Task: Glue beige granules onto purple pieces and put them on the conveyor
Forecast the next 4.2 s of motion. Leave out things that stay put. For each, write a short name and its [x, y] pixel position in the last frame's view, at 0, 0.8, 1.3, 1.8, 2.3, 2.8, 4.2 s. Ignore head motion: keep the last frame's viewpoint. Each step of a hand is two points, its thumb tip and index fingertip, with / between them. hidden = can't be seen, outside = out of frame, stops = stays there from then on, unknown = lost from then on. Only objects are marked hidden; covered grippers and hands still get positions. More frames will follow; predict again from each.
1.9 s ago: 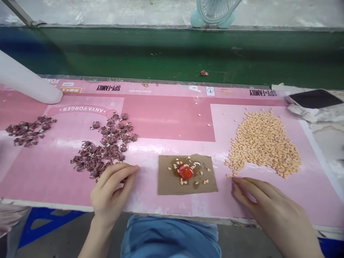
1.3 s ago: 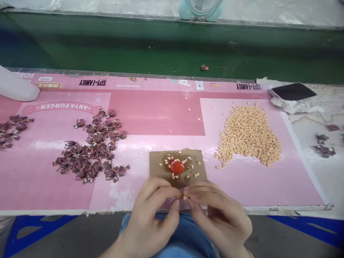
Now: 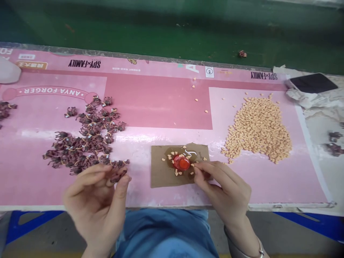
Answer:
purple plastic piece: [118, 174] [153, 185] [164, 199] [170, 206] [172, 199] [184, 198] [129, 181]
beige granule: [192, 165] [191, 164] [199, 173] [175, 198] [172, 194] hidden hidden
left hand: [122, 174]/[105, 174] [144, 181]/[145, 181] [156, 189]/[153, 189] [166, 201]/[161, 198] [173, 196]/[168, 199] [172, 194]/[182, 186] [127, 179]/[121, 179]
right hand: [198, 165]/[194, 169] [196, 164]/[190, 170] [198, 175]/[194, 184] [181, 190]/[178, 204] [182, 206]/[170, 194] [209, 194]/[204, 180] [175, 139]/[175, 143]

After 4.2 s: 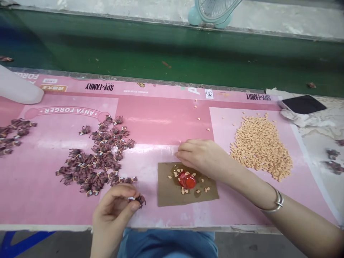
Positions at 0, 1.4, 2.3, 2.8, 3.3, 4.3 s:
purple plastic piece: [139, 200] [156, 202] [186, 236] [182, 224] [178, 214] [175, 209]
beige granule: hidden [231, 178] [211, 203] [193, 225] [199, 201] [198, 182]
left hand: [137, 198]/[131, 197] [157, 200]/[158, 201] [195, 227]/[192, 230] [191, 219]/[191, 228] [179, 213]/[184, 214] [173, 211]/[169, 207]
right hand: [181, 156]/[181, 160] [236, 185]/[232, 183] [211, 233]/[193, 225] [197, 213]/[193, 221] [206, 198]/[201, 203] [201, 182]/[200, 188]

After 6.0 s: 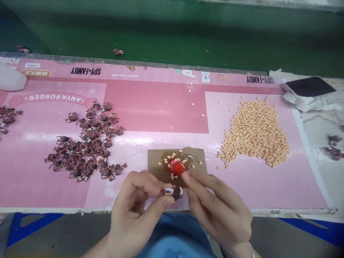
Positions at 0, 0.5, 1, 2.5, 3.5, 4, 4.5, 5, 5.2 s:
purple plastic piece: [174, 192] [149, 61] [253, 62] stops
purple plastic piece: [118, 52] hidden hidden hidden [163, 183] [165, 189] [168, 187] [154, 180] [140, 150]
beige granule: hidden hidden hidden [177, 190] [186, 168] [183, 187] [170, 186] hidden hidden
left hand: [171, 192]/[158, 199] [150, 58]/[150, 55] [143, 53]/[142, 54] [166, 186]/[177, 194] [154, 186]/[163, 193] [159, 195]/[164, 200] [160, 199]/[167, 200] [148, 181]/[143, 195] [134, 150]/[127, 159]
right hand: [193, 188]/[178, 177] [255, 175]/[247, 169] [267, 178]/[258, 171] [187, 185]/[180, 195] [193, 168]/[188, 171] [191, 182]/[185, 188] [179, 185]/[173, 189] [216, 183]/[206, 174] [238, 176]/[230, 171]

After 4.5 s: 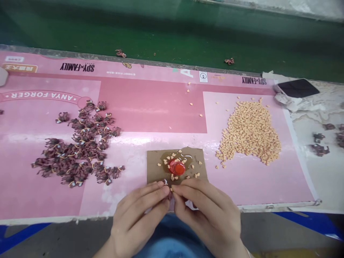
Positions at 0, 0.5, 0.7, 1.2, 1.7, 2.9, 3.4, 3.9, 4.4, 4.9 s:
purple plastic piece: [168, 189] [153, 182] [136, 153] [118, 56] [232, 66] stops
purple plastic piece: [121, 54] [121, 54] [121, 54] [121, 54] [187, 36] hidden hidden hidden hidden [157, 187]
beige granule: hidden hidden hidden hidden hidden [214, 184] [178, 203] [174, 196] [186, 182] [186, 170]
left hand: [161, 203]/[169, 203] [148, 184]/[143, 200] [132, 152]/[126, 163] [125, 41]/[119, 38] [162, 60]/[159, 56] [149, 186]/[159, 189] [172, 202]/[180, 206] [170, 196]/[175, 202] [165, 195]/[173, 195] [151, 189]/[160, 181]
right hand: [181, 187]/[174, 191] [216, 183]/[207, 175] [237, 176]/[230, 171] unknown

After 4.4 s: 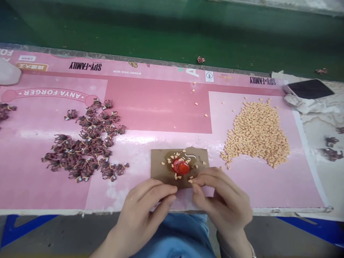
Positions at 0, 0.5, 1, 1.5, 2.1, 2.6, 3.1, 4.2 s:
purple plastic piece: hidden [160, 184] [164, 187] [171, 181] [160, 91] [154, 45] [196, 37] [196, 37]
beige granule: [190, 181] [190, 169] [176, 193] hidden hidden hidden hidden hidden
left hand: [169, 193]/[176, 194] [155, 187]/[164, 179] [158, 193]/[163, 203] [160, 189]/[172, 190] [155, 147]/[166, 148] [150, 42]/[147, 43] [121, 106]/[118, 105] [130, 204]/[144, 201]
right hand: [195, 178]/[193, 186] [195, 168]/[193, 174] [185, 188]/[181, 200] [182, 192]/[172, 189] [242, 175]/[238, 174] unknown

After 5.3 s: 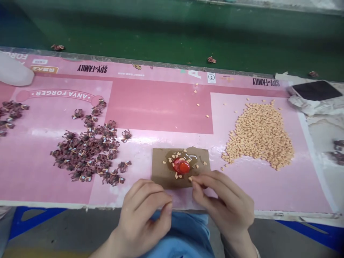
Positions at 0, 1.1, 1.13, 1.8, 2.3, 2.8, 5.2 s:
purple plastic piece: [58, 48] [83, 51] [84, 47] [103, 83] [170, 204] [174, 211] [175, 46]
beige granule: [190, 178] [194, 168] [193, 166] [191, 166] [189, 198] [174, 202] hidden
left hand: [159, 196]/[170, 205] [93, 48]/[86, 47] [94, 48]/[86, 47] unknown
right hand: [196, 178]/[191, 184] [202, 170]/[197, 173] [202, 170]/[197, 173] [198, 166]/[194, 169] [201, 189]/[196, 202] [182, 199]/[174, 202] [241, 170]/[227, 166]

